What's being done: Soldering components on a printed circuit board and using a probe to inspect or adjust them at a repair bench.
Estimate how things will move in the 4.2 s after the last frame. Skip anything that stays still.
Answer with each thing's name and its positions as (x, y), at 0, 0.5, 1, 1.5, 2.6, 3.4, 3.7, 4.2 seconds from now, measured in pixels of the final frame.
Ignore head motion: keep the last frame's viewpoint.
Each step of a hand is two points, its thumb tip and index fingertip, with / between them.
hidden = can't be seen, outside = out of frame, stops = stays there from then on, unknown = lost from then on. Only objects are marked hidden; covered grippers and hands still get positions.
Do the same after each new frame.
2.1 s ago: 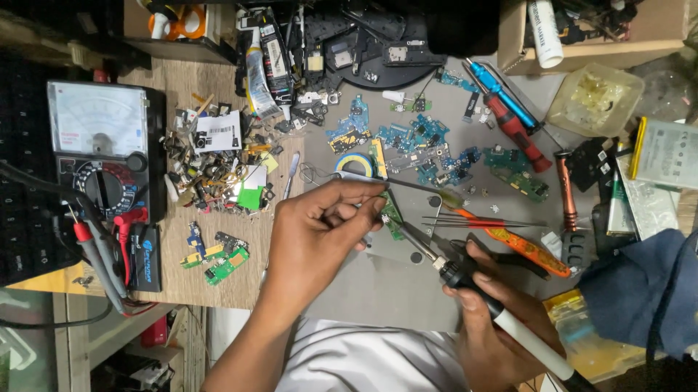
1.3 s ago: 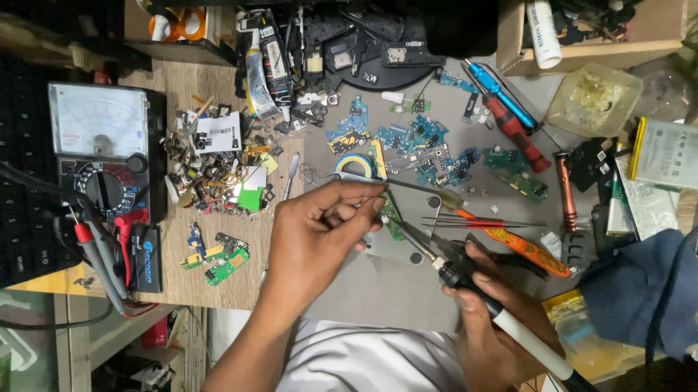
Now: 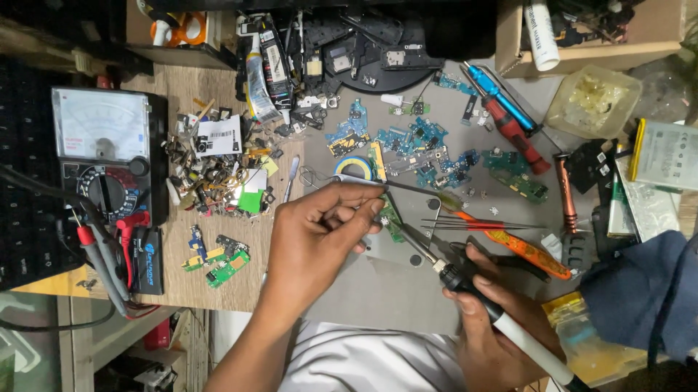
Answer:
thin solder wire: (320, 185) (320, 185) (320, 185) (321, 185) (321, 184) (309, 189) stops
right hand: (465, 292)/(470, 282) (462, 293)/(471, 281) (463, 295)/(471, 281) (460, 296)/(472, 284) (463, 294)/(474, 279) (477, 296)/(496, 291) (477, 295)/(496, 289) (462, 303)/(484, 293)

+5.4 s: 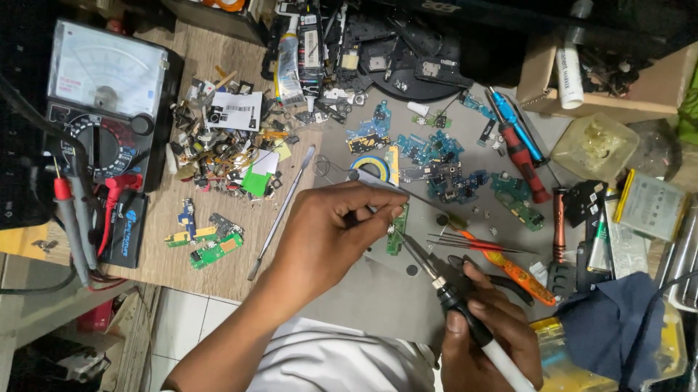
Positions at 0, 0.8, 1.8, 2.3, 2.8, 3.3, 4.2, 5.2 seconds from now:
right hand: (457, 314)/(475, 303) (456, 313)/(472, 302) (460, 313)/(479, 305) (473, 311)/(463, 310) (468, 309)/(465, 307) (472, 312)/(464, 308) (464, 317)/(464, 307) (466, 320)/(463, 305)

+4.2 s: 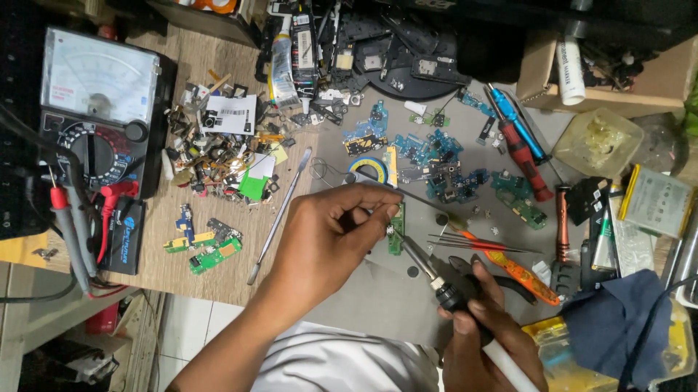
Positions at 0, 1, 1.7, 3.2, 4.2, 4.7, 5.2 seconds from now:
soldering iron with black and white handle: (477, 328) (477, 326) (452, 334) (469, 333) stops
right hand: (463, 318)/(463, 308) (465, 320)/(463, 305) (435, 320)/(457, 306) (472, 309)/(494, 280) (463, 317)/(495, 277) (477, 305)/(494, 273) (478, 306)/(498, 279)

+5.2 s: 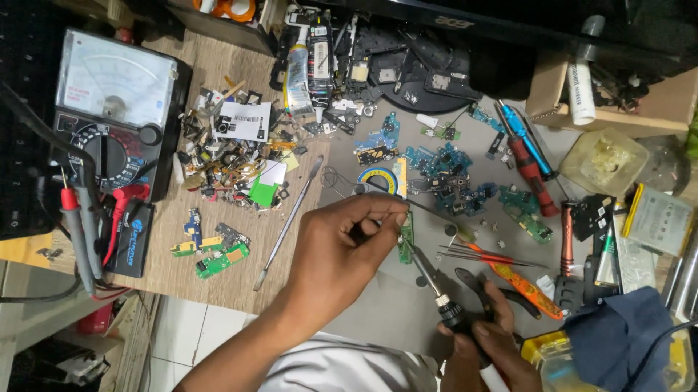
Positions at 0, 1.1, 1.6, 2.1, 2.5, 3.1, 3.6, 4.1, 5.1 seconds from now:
soldering iron with black and white handle: (470, 343) (471, 342) (475, 342) (494, 343) (590, 367) (497, 343) (493, 341) (490, 339) (487, 337)
right hand: (478, 315)/(498, 289) (473, 322)/(495, 285) (472, 334)/(487, 296) (498, 337)/(501, 323) (585, 356)/(585, 340) (481, 323)/(492, 313) (484, 322)/(477, 314) (484, 316)/(466, 299) (477, 324)/(471, 316)

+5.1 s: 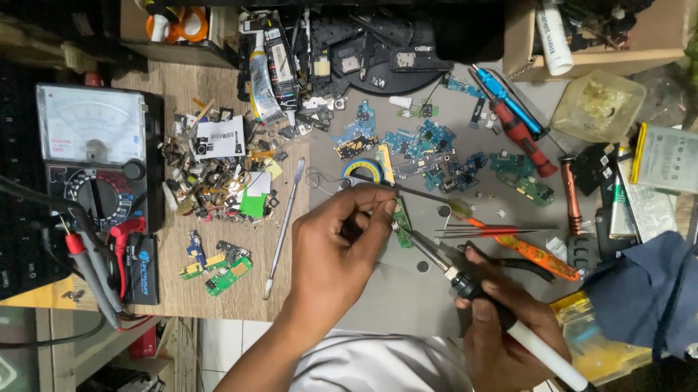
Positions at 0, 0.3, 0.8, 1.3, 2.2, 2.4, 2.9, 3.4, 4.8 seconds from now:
right hand: (483, 300)/(478, 292) (484, 300)/(480, 288) (482, 301)/(477, 286) (478, 305)/(479, 286) (475, 305)/(484, 285) (477, 307)/(484, 285) (475, 306)/(491, 296) (464, 308)/(482, 295) (464, 309)/(481, 294)

